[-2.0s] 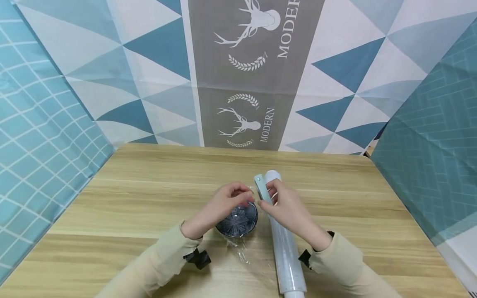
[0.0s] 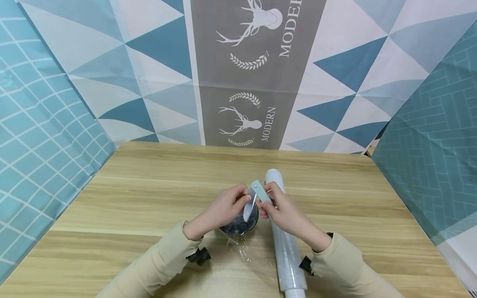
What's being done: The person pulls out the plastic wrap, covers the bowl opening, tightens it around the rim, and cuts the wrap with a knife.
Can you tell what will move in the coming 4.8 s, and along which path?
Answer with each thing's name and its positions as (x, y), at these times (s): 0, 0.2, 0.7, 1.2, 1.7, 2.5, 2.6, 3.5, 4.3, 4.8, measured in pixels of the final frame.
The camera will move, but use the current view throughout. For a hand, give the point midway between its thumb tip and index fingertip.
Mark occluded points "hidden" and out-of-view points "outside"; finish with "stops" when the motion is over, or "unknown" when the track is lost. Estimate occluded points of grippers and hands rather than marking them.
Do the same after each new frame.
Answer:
mint green folding knife: (258, 190) (258, 190) (259, 191) (259, 199) (259, 201) (277, 177) (277, 176) (271, 187) (264, 185) (268, 187)
clear plastic wrap sheet: (250, 232) (250, 232) (250, 232) (250, 232) (250, 232) (250, 232) (250, 232) (250, 222) stops
left hand: (246, 201) (244, 200) (242, 198) (241, 195) (243, 196) (243, 175) (244, 179) (246, 189) stops
right hand: (258, 199) (258, 198) (263, 195) (262, 202) (263, 203) (278, 186) (278, 184) (272, 192) (266, 191) (269, 193)

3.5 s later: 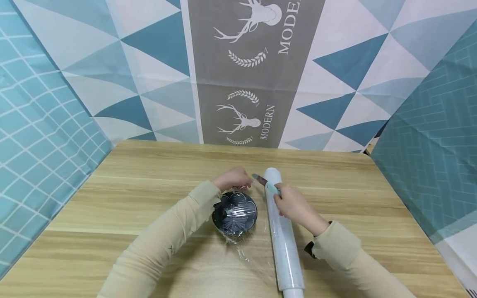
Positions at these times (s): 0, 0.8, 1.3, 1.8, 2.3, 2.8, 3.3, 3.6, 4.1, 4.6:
mint green folding knife: (270, 186) (263, 184) (267, 186) (271, 191) (262, 186) (269, 190) (270, 206) (274, 215) (277, 229) (281, 252)
right hand: (271, 191) (264, 191) (268, 193) (273, 197) (264, 193) (271, 199) (274, 214) (278, 222) (275, 232) (279, 255)

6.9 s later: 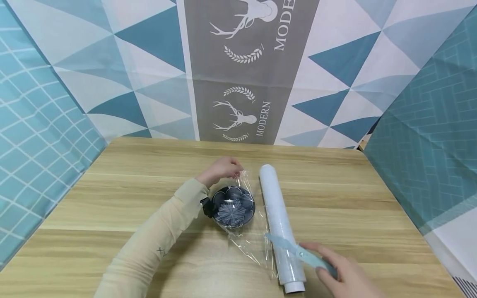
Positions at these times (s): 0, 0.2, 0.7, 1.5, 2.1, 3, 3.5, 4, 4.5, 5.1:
mint green folding knife: hidden (307, 233) (309, 209) (307, 215) (305, 219) stops
clear plastic wrap sheet: (246, 218) (246, 218) (245, 218) (246, 222) (246, 222) (247, 221) (246, 221) (246, 221) (243, 219) (237, 211)
left hand: (238, 171) (237, 170) (237, 166) (244, 190) (243, 191) (240, 187) (236, 183) (235, 183) (234, 183) (229, 182)

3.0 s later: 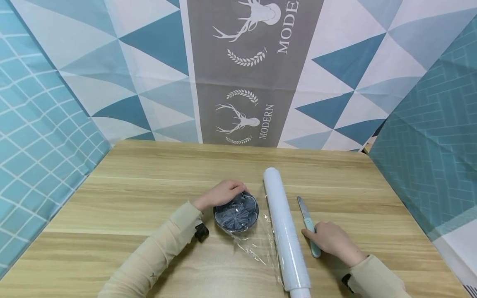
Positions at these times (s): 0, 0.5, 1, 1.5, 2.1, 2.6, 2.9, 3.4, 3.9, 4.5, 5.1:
clear plastic wrap sheet: (250, 225) (249, 225) (249, 224) (246, 223) (240, 215) (238, 210) stops
left hand: (244, 190) (239, 187) (238, 186) (237, 186) (232, 185) (226, 184) (220, 187) (216, 193) (214, 195) (213, 194) (210, 189)
right hand: (307, 239) (299, 206) (253, 188) unknown

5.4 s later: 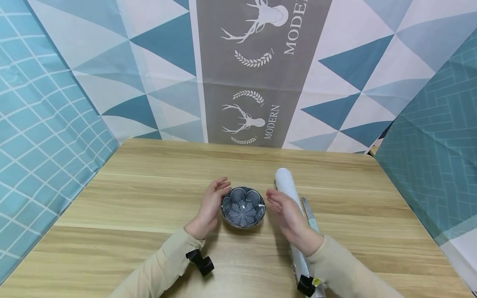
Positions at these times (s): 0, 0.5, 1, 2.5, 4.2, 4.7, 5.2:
mint green folding knife: (312, 222) (312, 222) (312, 222) (302, 201) (284, 197) (283, 197) (279, 197)
left hand: (222, 184) (234, 190) (243, 190) (260, 184) (256, 190) unknown
right hand: (267, 195) (282, 202) (305, 216) (298, 205) (280, 201) (280, 196) (280, 191)

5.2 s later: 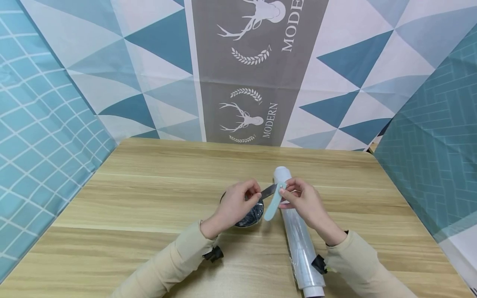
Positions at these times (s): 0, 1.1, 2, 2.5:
mint green folding knife: (276, 197) (275, 200) (307, 205) (313, 221)
right hand: (278, 190) (277, 188) (303, 190) (307, 207)

